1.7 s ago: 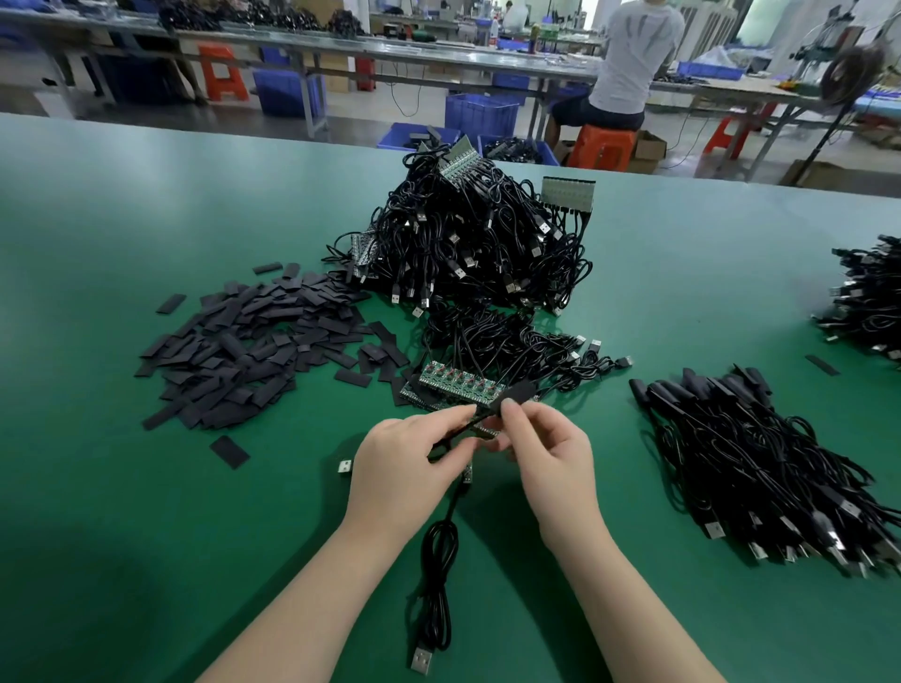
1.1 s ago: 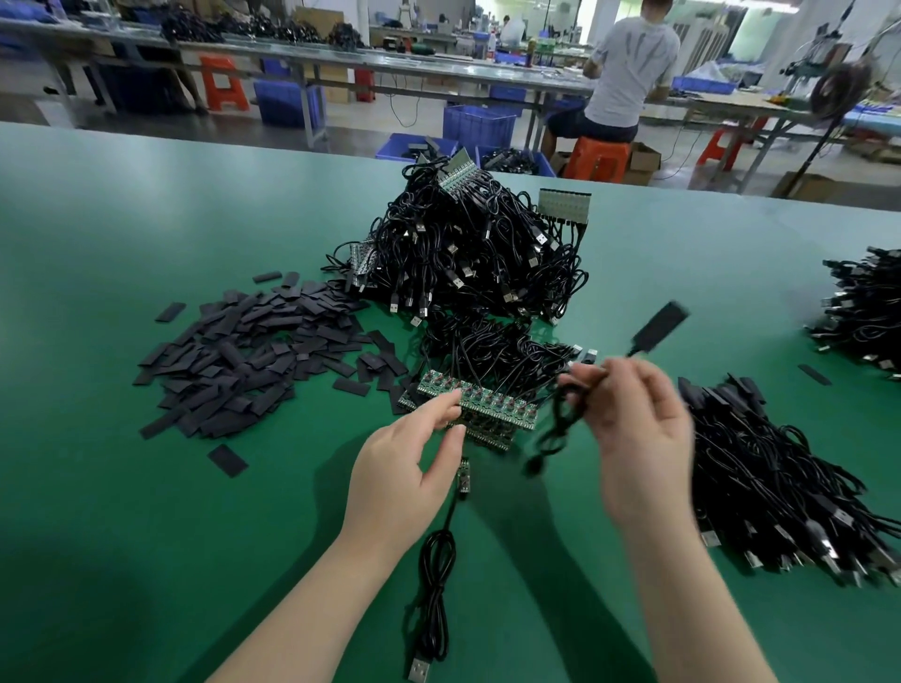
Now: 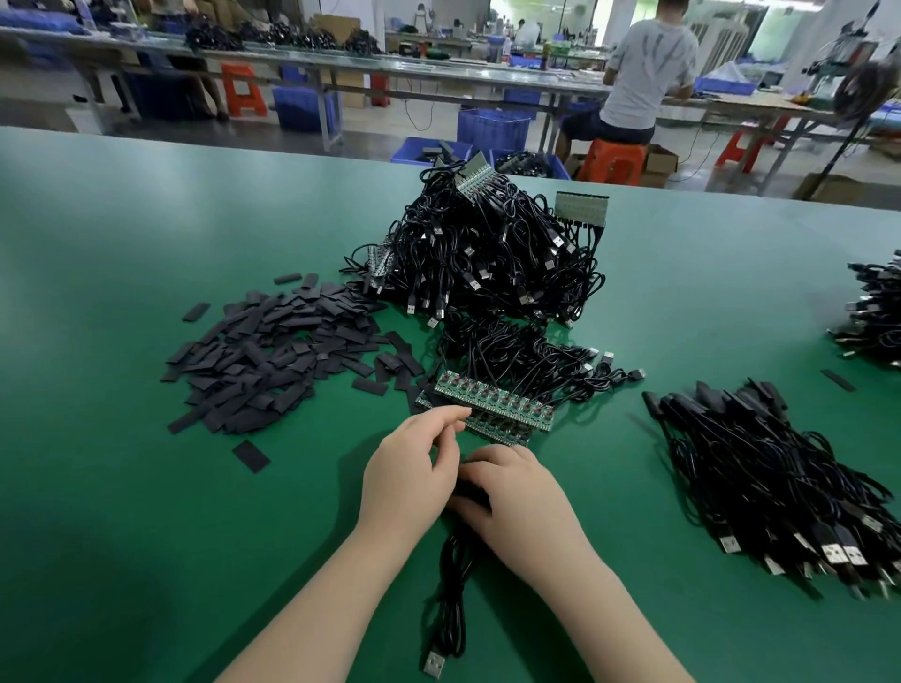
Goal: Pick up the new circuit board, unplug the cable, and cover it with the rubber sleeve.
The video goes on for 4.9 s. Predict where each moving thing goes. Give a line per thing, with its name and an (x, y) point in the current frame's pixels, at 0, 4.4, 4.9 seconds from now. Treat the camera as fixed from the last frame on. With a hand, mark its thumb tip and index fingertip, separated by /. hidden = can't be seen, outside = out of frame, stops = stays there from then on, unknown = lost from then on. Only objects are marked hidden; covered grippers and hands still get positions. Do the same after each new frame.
black USB cable with small circuit board: (455, 566) hidden (425, 449)
black rubber sleeve: hidden (387, 392) (513, 446)
right hand: (444, 493)/(443, 469) (387, 403)/(377, 392) (514, 440)/(527, 429)

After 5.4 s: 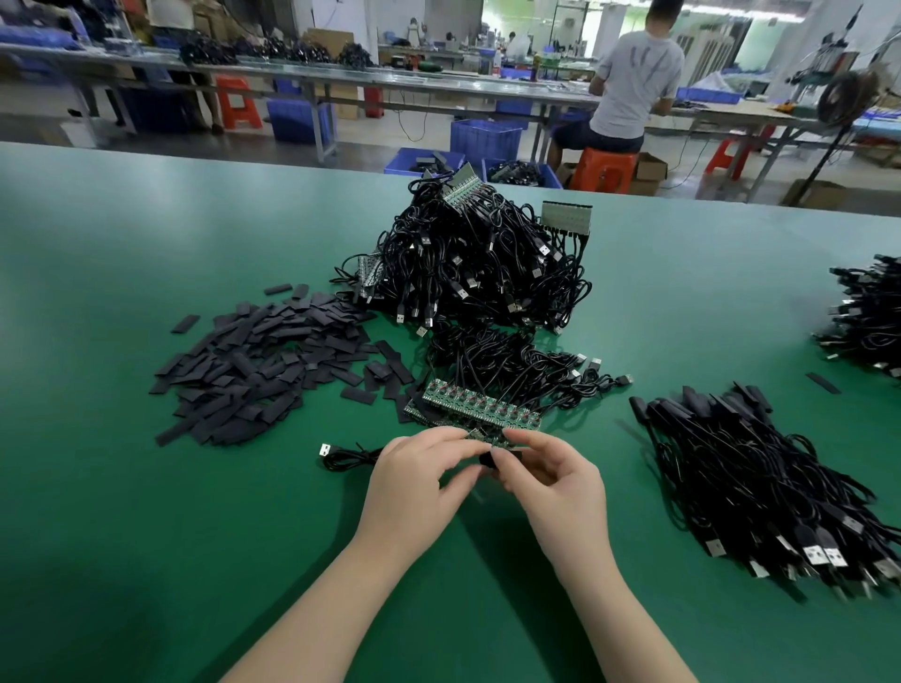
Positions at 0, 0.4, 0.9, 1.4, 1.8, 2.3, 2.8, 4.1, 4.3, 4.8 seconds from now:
left hand: (480, 467)/(487, 443) (489, 472)/(495, 452) (480, 481)/(487, 465) (473, 470)/(481, 460) (480, 470)/(490, 463) (486, 463)/(493, 455) (474, 458)/(483, 428) (481, 461)/(492, 432) (481, 461)/(493, 430) (496, 470)/(503, 436)
right hand: (493, 452)/(499, 438) (499, 462)/(498, 454) (494, 465)/(497, 455) (482, 469)/(492, 442) (483, 472)/(488, 462) (494, 466)/(497, 457) (500, 453)/(505, 446) (497, 461)/(502, 445) stops

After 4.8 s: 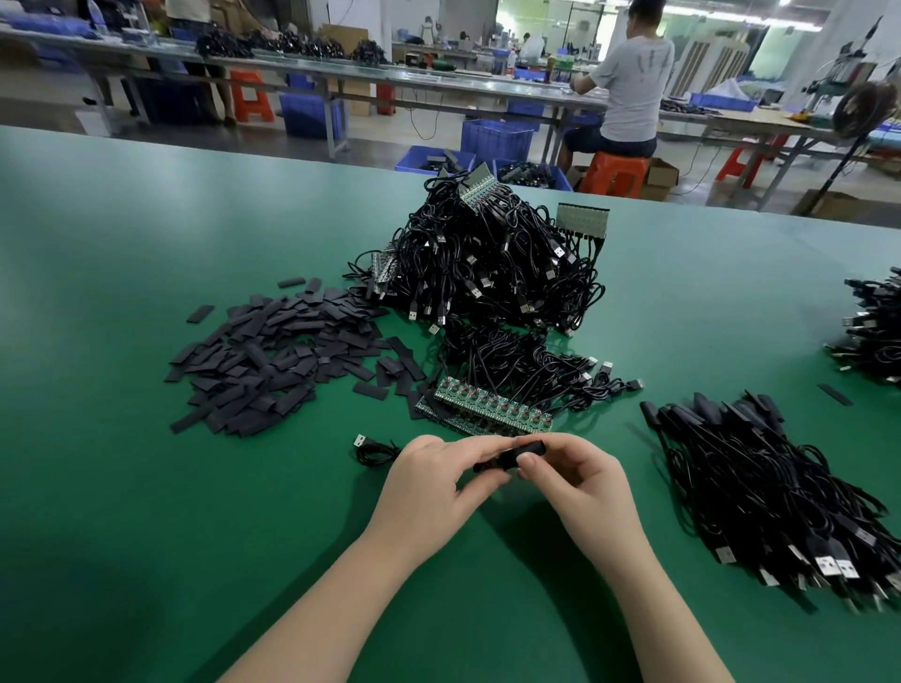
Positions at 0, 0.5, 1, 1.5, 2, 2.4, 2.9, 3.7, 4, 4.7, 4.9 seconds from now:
right hand: (515, 457)/(513, 440) (522, 451)/(522, 433) (513, 454)/(514, 438) (510, 455)/(506, 444) (506, 454)/(506, 455) (507, 452)/(507, 466) (507, 454)/(504, 445) stops

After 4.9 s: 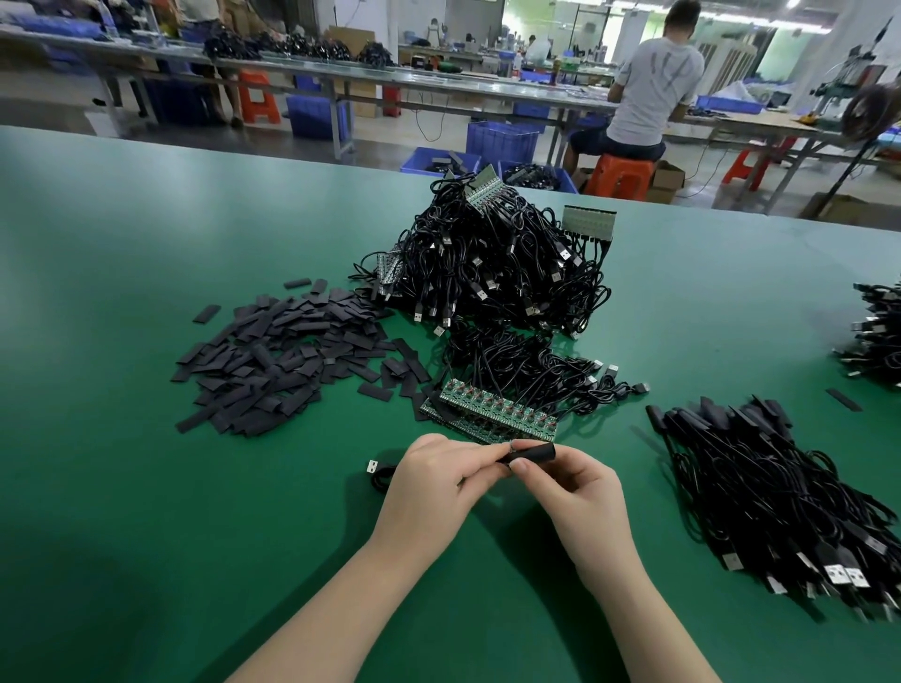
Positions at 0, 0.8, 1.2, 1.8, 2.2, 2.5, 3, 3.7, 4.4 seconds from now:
left hand: (508, 463)/(517, 439) (510, 460)/(513, 441) (510, 464)/(511, 440) (510, 458)/(515, 447) (513, 460)/(515, 443) (512, 459)/(511, 433) (502, 453)/(501, 448) (501, 454)/(502, 444) (500, 456)/(499, 438)
right hand: (509, 464)/(510, 448) (520, 464)/(519, 434) (529, 450)/(534, 435) (523, 455)/(530, 451) (526, 459)/(525, 437) (518, 464)/(519, 453) (515, 460)/(519, 450) (509, 462)/(510, 444) (511, 456)/(513, 430)

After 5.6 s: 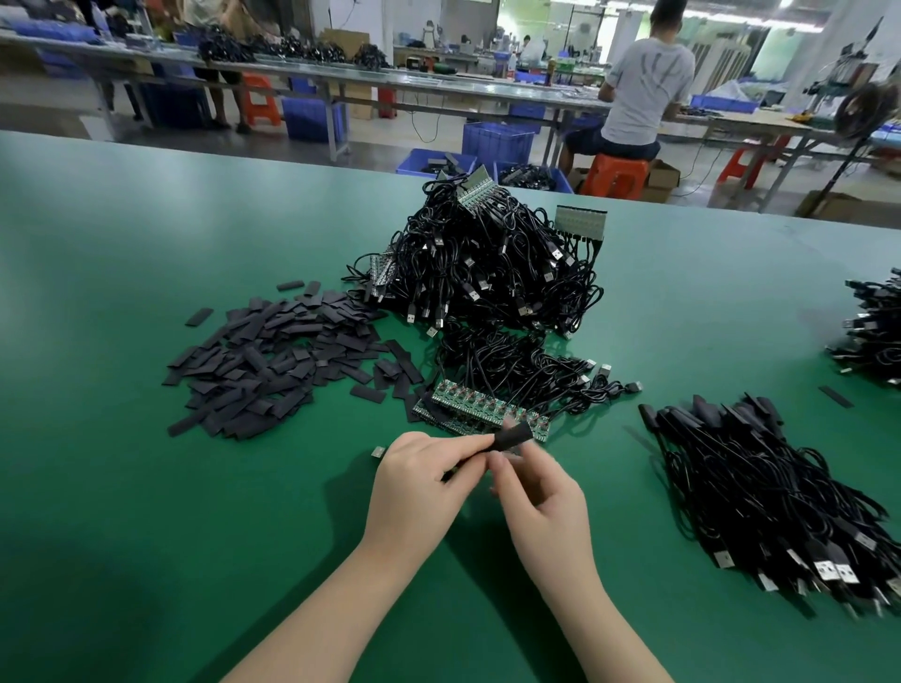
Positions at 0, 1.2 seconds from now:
black USB cable with small circuit board: (449, 463) (766, 460)
left hand: (482, 455)/(491, 435) (462, 444)/(480, 420)
right hand: (489, 458)/(484, 427) (733, 421)/(765, 414)

